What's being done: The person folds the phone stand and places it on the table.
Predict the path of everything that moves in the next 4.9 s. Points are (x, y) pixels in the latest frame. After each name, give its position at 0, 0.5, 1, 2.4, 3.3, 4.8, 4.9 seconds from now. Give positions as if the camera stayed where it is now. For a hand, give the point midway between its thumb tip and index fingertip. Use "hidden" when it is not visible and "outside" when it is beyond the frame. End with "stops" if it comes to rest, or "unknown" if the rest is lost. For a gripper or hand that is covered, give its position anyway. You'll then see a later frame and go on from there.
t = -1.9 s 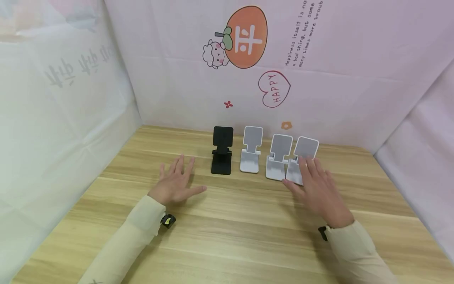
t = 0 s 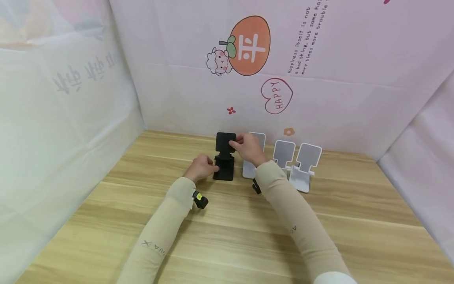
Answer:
black folding phone stand: (225, 156) (224, 157) (223, 153) (235, 158) stops
left hand: (220, 165) (221, 164) (220, 163) (231, 168) stops
right hand: (236, 142) (235, 141) (235, 138) (244, 145) stops

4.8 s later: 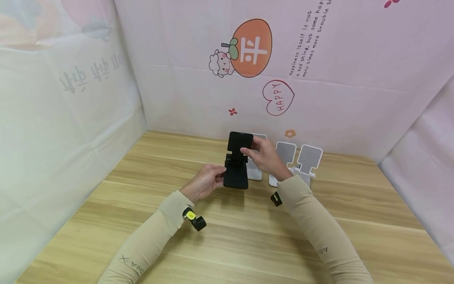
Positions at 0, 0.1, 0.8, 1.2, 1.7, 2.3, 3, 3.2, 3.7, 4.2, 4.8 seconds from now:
black folding phone stand: (238, 161) (237, 160) (237, 159) (238, 161) (236, 166) (234, 167) (232, 165) (232, 165) (232, 165) (228, 162) (217, 159)
left hand: (233, 170) (233, 169) (232, 169) (233, 170) (227, 161) (231, 162) (228, 167) (230, 167) (230, 169) (227, 166) (214, 162)
right hand: (245, 147) (245, 147) (256, 151) (255, 154) (251, 158) (248, 160) (245, 167) (245, 168) (244, 170) (242, 168) (230, 165)

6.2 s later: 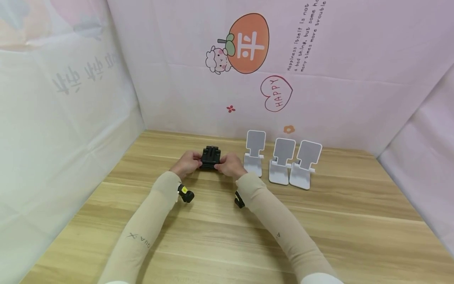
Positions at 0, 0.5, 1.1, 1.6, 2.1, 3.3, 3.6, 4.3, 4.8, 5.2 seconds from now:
left hand: (207, 161) (207, 162) (207, 162) (206, 160) (212, 158) (242, 167) (246, 165) (248, 165) (247, 164) (246, 160)
right hand: (220, 166) (220, 167) (220, 168) (222, 167) (227, 164) (267, 137) (268, 131) (264, 135) (266, 134) (263, 130)

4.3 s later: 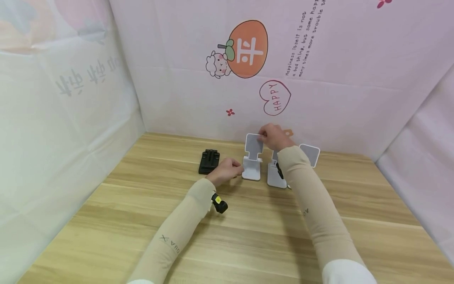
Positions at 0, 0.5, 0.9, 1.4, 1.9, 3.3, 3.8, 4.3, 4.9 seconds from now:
left hand: (247, 168) (246, 166) (245, 163) (245, 164) (245, 163) (247, 165) (245, 164) (245, 160) (244, 156)
right hand: (263, 138) (265, 137) (262, 133) (259, 133) (257, 140) (257, 142) (257, 142) (252, 144) (260, 153)

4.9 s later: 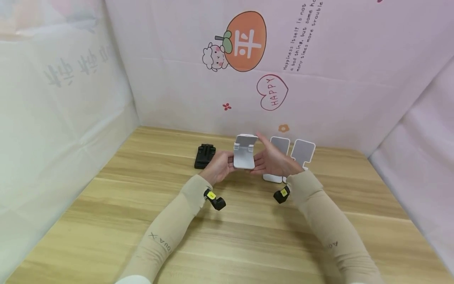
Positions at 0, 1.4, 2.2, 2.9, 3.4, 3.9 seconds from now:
white folding phone stand: (245, 151) (241, 154) (238, 153) (232, 154) (231, 155) (231, 157)
left hand: (240, 151) (239, 156) (235, 156) (231, 158) (230, 161) (228, 162)
right hand: (257, 149) (252, 156) (249, 158) (244, 158) (242, 160) (242, 163)

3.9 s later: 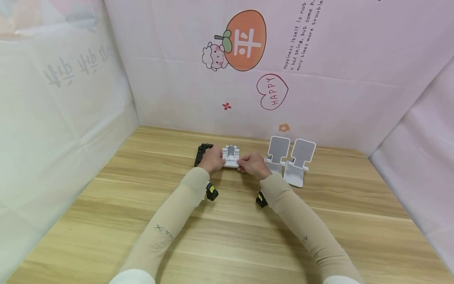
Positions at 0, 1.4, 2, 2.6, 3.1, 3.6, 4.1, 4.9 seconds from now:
white folding phone stand: (277, 157) (277, 157) (277, 157) (277, 157) (277, 162) (275, 161) (271, 159) (263, 158)
right hand: (242, 163) (241, 166) (256, 154) (282, 139) (284, 140) (285, 140) (281, 135) (270, 133)

